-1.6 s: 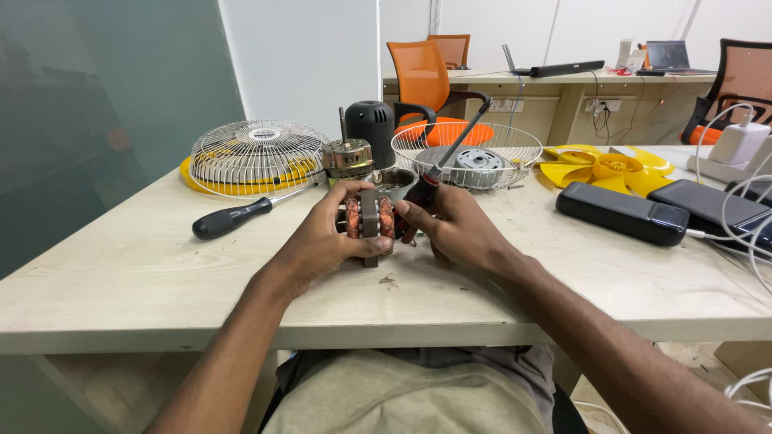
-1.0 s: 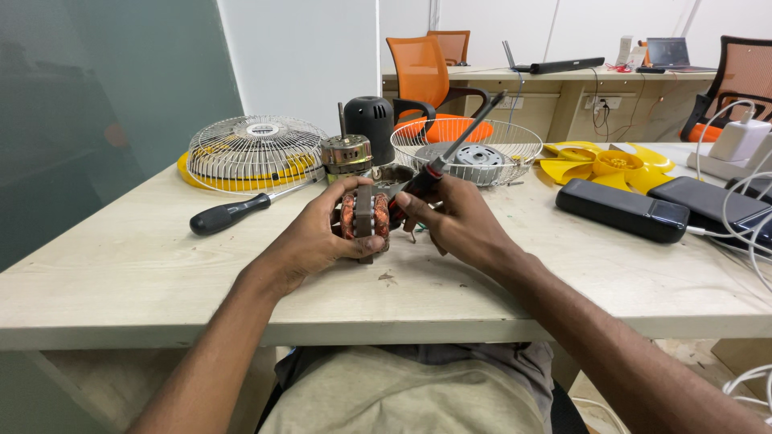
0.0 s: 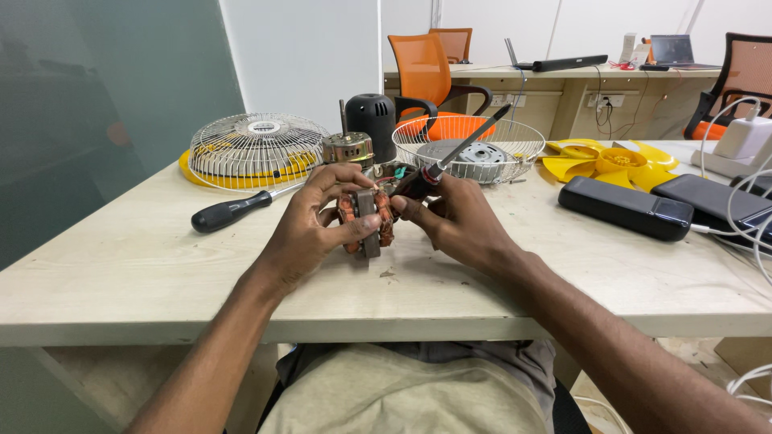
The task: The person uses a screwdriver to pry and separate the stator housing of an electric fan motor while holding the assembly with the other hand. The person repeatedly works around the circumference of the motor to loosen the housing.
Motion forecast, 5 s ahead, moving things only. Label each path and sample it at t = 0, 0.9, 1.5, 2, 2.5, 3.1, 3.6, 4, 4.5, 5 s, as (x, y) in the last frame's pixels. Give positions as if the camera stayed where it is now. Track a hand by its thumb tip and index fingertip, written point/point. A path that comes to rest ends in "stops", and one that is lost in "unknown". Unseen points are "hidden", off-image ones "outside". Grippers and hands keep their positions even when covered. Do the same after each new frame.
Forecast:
copper-wound motor stator: (367, 221) (365, 218) (360, 220) (359, 219) (359, 219) (356, 212) (359, 220) (353, 222) stops
screwdriver with red and black handle: (434, 171) (427, 178) (424, 178) (426, 170) (426, 176) (428, 183) (423, 187) (432, 169) (427, 170) (427, 174)
left hand: (381, 222)/(369, 178) (374, 237)/(349, 166) (365, 238)/(369, 184) (360, 239)/(369, 184) (364, 241)/(367, 184) (355, 260)/(357, 179) (364, 233)/(356, 187) (338, 236)/(366, 190) (336, 235)/(366, 188) (333, 242)/(366, 187)
right hand: (395, 203)/(397, 197) (396, 211)/(404, 212) (393, 213)/(404, 218) (390, 204)/(397, 213) (393, 210)/(399, 215) (394, 207)/(395, 204) (403, 220)/(407, 219) (393, 202)/(397, 205) (392, 205)/(398, 212) (396, 209)/(398, 208)

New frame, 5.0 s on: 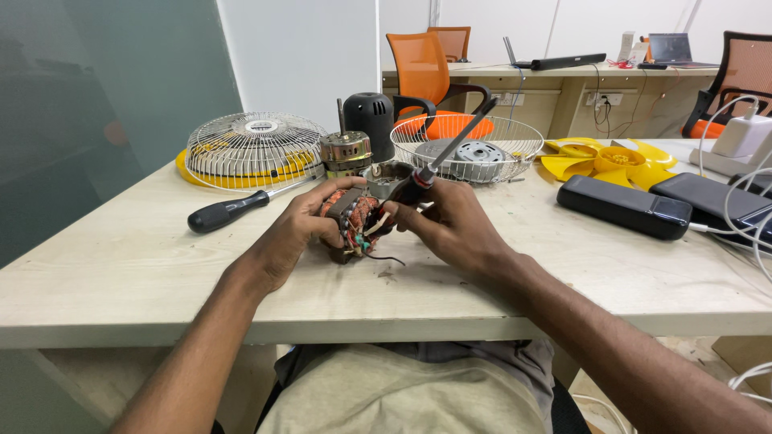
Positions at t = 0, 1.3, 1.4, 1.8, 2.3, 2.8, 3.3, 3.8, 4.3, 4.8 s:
screwdriver with red and black handle: (426, 174) (418, 184) (431, 168) (414, 177) (419, 178) (420, 173) (427, 170) (413, 182) (413, 190) (425, 169)
left hand: (332, 242)/(365, 186) (352, 204)/(366, 180) (347, 192)/(371, 180) (349, 193)/(370, 182) (345, 191)/(366, 182) (345, 191)/(364, 182) (345, 191)/(362, 183) (353, 198)/(364, 197) (372, 250)/(360, 191) (369, 248)/(358, 187)
right hand: (395, 208)/(397, 208) (386, 215)/(394, 215) (391, 203)/(393, 201) (388, 214)/(403, 217) (390, 211)/(401, 226) (388, 210)/(398, 222) (385, 203)/(387, 219) (387, 217)/(395, 213) (387, 215)/(400, 213) (390, 199)/(391, 193)

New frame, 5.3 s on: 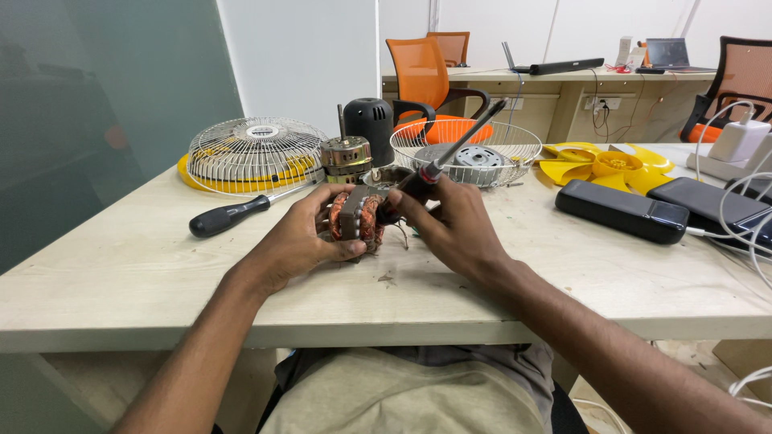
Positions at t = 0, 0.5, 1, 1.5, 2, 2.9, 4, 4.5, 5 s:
copper-wound motor stator: (356, 219) (355, 219) (348, 211) (344, 209) (357, 221) (341, 222) (337, 228) stops
screwdriver with red and black handle: (432, 171) (428, 171) (446, 160) (433, 166) (441, 162) (439, 162) (401, 185) (399, 177) (394, 180)
left hand: (368, 254)/(361, 191) (367, 256)/(360, 193) (369, 250)/(350, 179) (372, 243)/(332, 157) (370, 258)/(324, 178) (352, 214)/(327, 169) (329, 200)/(351, 190) stops
right hand: (397, 197)/(400, 199) (397, 202)/(398, 210) (413, 187)/(422, 198) (402, 194)/(417, 201) (407, 189)/(420, 197) (399, 190)/(406, 193) (373, 216)/(380, 216) (366, 205)/(372, 215) (362, 210)/(371, 218)

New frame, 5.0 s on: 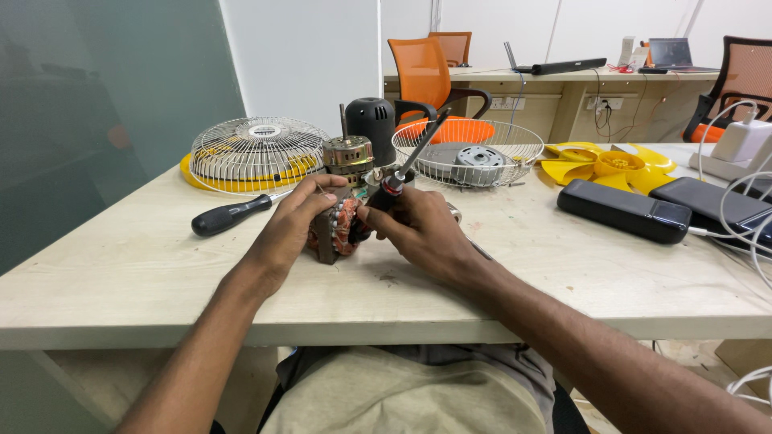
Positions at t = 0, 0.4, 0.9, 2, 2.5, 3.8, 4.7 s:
copper-wound motor stator: (334, 225) (333, 229) (333, 229) (342, 216) (349, 224) (344, 213) (340, 227)
screwdriver with red and black handle: (396, 180) (401, 176) (400, 178) (411, 167) (417, 163) (410, 174) (404, 180)
left hand: (330, 197)/(348, 187) (328, 199)/(340, 189) (325, 196)/(311, 211) (365, 247)/(343, 162) (362, 238)/(351, 194) (350, 243)/(350, 183) (346, 240)/(349, 188)
right hand: (363, 210)/(372, 217) (367, 208)/(376, 234) (366, 210)/(374, 226) (375, 198)/(381, 206) (383, 190)/(395, 196) (376, 198)/(382, 206) (369, 210)/(380, 215)

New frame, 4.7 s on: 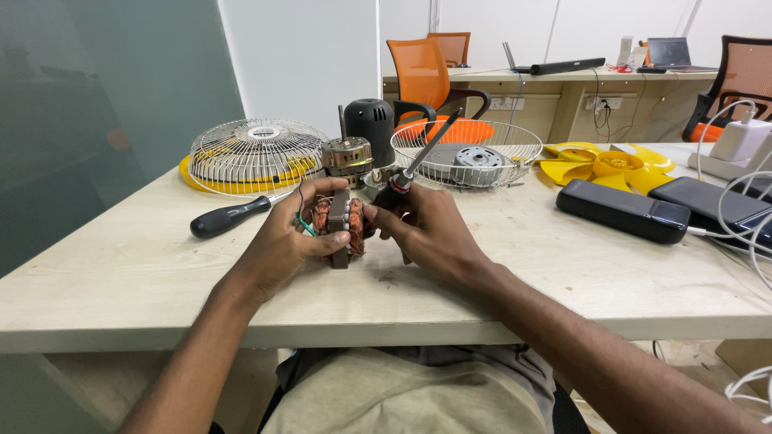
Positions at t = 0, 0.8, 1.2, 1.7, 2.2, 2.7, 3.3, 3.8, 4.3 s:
screwdriver with red and black handle: (403, 181) (405, 182) (396, 189) (397, 188) (390, 199) (398, 196) (392, 191) (396, 198) (389, 204)
left hand: (346, 241)/(348, 190) (336, 203)/(353, 191) (329, 206)/(353, 191) (328, 206)/(350, 193) (330, 204)/(330, 190) (342, 222)/(352, 192) (338, 269)/(339, 194) (331, 273)/(345, 195) (329, 268)/(336, 196)
right hand: (368, 211)/(380, 216) (373, 207)/(380, 206) (366, 219)/(376, 219) (367, 216)/(377, 213) (367, 228)/(376, 225) (372, 223)/(380, 218) (363, 223)/(376, 217) (363, 230)/(375, 228) (359, 237)/(369, 237)

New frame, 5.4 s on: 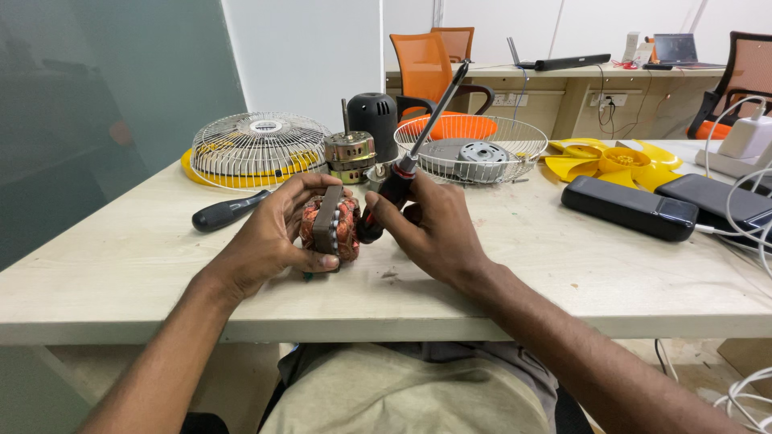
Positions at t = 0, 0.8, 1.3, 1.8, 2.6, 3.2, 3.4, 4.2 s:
copper-wound motor stator: (330, 225) (330, 224) (331, 225) (324, 214) (325, 213) (339, 221) (339, 210) (345, 208)
screwdriver with red and black handle: (407, 165) (407, 167) (423, 156) (406, 168) (404, 169) (414, 164) (420, 159) (417, 156)
left hand: (340, 273)/(340, 185) (341, 266)/(336, 183) (340, 269)/(338, 187) (344, 241)/(317, 190) (327, 229)/(288, 173) (350, 248)/(331, 174) (357, 212)/(340, 194) (353, 214)/(332, 176)
right hand: (375, 199)/(385, 194) (367, 201)/(379, 189) (382, 191)/(395, 189) (373, 202)/(385, 195) (373, 204)/(385, 191) (382, 196)/(394, 184) (383, 192)/(395, 177) (389, 184)/(401, 180)

